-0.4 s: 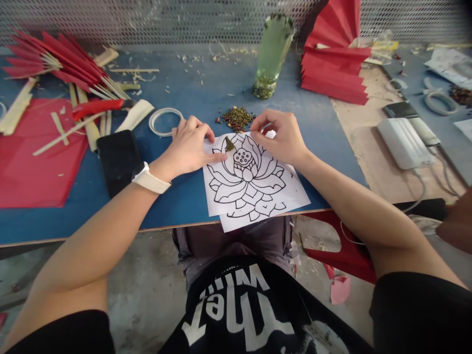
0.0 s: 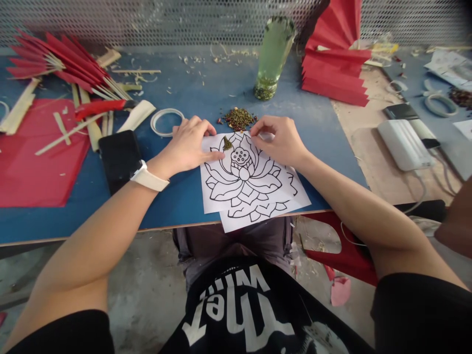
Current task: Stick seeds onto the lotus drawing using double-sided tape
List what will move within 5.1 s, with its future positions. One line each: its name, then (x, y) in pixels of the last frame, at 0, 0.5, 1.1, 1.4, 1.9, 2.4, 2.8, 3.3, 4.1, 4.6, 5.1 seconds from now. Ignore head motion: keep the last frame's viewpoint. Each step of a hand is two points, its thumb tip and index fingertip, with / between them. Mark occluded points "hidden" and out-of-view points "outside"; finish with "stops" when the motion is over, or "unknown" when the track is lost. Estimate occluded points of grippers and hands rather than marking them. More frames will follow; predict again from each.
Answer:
white paper with lotus drawing and seed-covered petal: (244, 173) (239, 172) (232, 171) (233, 170) (241, 187) (241, 188) (244, 184) (258, 182) stops
left hand: (228, 158)/(213, 138) (222, 153)/(219, 130) (219, 141)/(207, 131) (214, 140)/(205, 130) (213, 145)/(214, 131) (215, 146)/(214, 134) (211, 138)/(217, 137) (216, 147)/(226, 149) (231, 166)/(236, 158) (232, 165)/(236, 157) (234, 164)/(242, 162)
right hand: (252, 141)/(252, 137) (256, 142)/(252, 137) (263, 133)/(261, 137) (259, 153)/(258, 162) (273, 197)/(272, 204) (263, 184)/(267, 196) (244, 124)/(241, 127) (240, 145)/(235, 147) (245, 159)/(245, 163) (245, 159)/(243, 161) (245, 153)/(245, 153)

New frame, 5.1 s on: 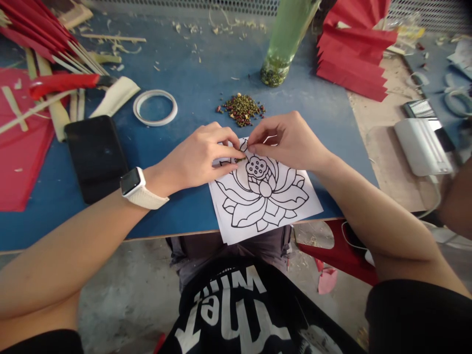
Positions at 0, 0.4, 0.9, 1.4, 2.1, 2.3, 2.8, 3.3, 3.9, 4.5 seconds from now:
left hand: (235, 162)/(244, 160) (236, 164)/(245, 165) (233, 156)/(248, 156) (232, 155)/(245, 152) (225, 157)/(232, 161) (227, 157)/(235, 163) (234, 164)/(244, 167) (233, 165)/(246, 166) (233, 165)/(245, 165) (233, 166)/(240, 144)
right hand: (248, 151)/(248, 150) (254, 129)/(260, 124) (275, 120)/(271, 120) (260, 121)/(266, 120) (244, 156)/(239, 165) (246, 155)/(240, 164) (256, 146)/(251, 146) (281, 127)/(283, 125) (281, 126)/(274, 129) (267, 126)/(263, 130)

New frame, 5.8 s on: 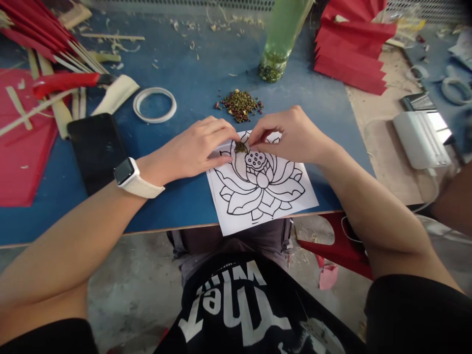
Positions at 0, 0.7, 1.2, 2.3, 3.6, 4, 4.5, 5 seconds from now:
left hand: (231, 159)/(240, 143) (232, 158)/(240, 152) (231, 157)/(248, 159) (235, 153)/(243, 154) (234, 151)/(247, 151) (231, 139)/(242, 139) (228, 143)/(240, 145) (232, 152)/(242, 156)
right hand: (247, 148)/(248, 151) (242, 149)/(247, 148) (248, 147)/(249, 145) (239, 151)/(246, 147) (246, 122)/(248, 120) (247, 122)/(250, 124) (245, 150)/(241, 154) (238, 144)/(245, 143)

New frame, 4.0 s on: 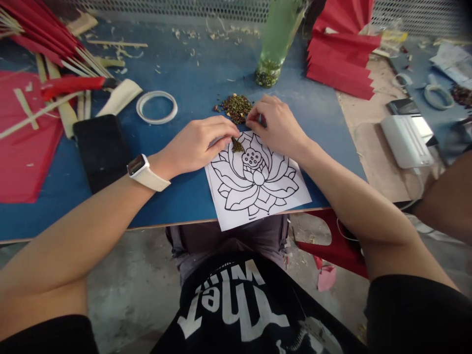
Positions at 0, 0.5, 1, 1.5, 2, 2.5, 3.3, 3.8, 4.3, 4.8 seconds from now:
left hand: (229, 139)/(240, 140) (227, 143)/(238, 146) (230, 152)/(240, 156) (232, 156)/(240, 159) (231, 153)/(241, 142) (226, 149)/(240, 140) (228, 151)/(241, 143) (228, 151)/(237, 145) (230, 160)/(221, 153) (230, 160)/(224, 154)
right hand: (245, 124)/(247, 126) (243, 150)/(239, 154) (236, 144)/(242, 143) (240, 146)/(244, 145) (250, 121)/(256, 116) (255, 107)/(253, 108) (259, 112)/(253, 112) (253, 112)/(254, 113) (240, 151)/(235, 157) (240, 152)/(234, 157)

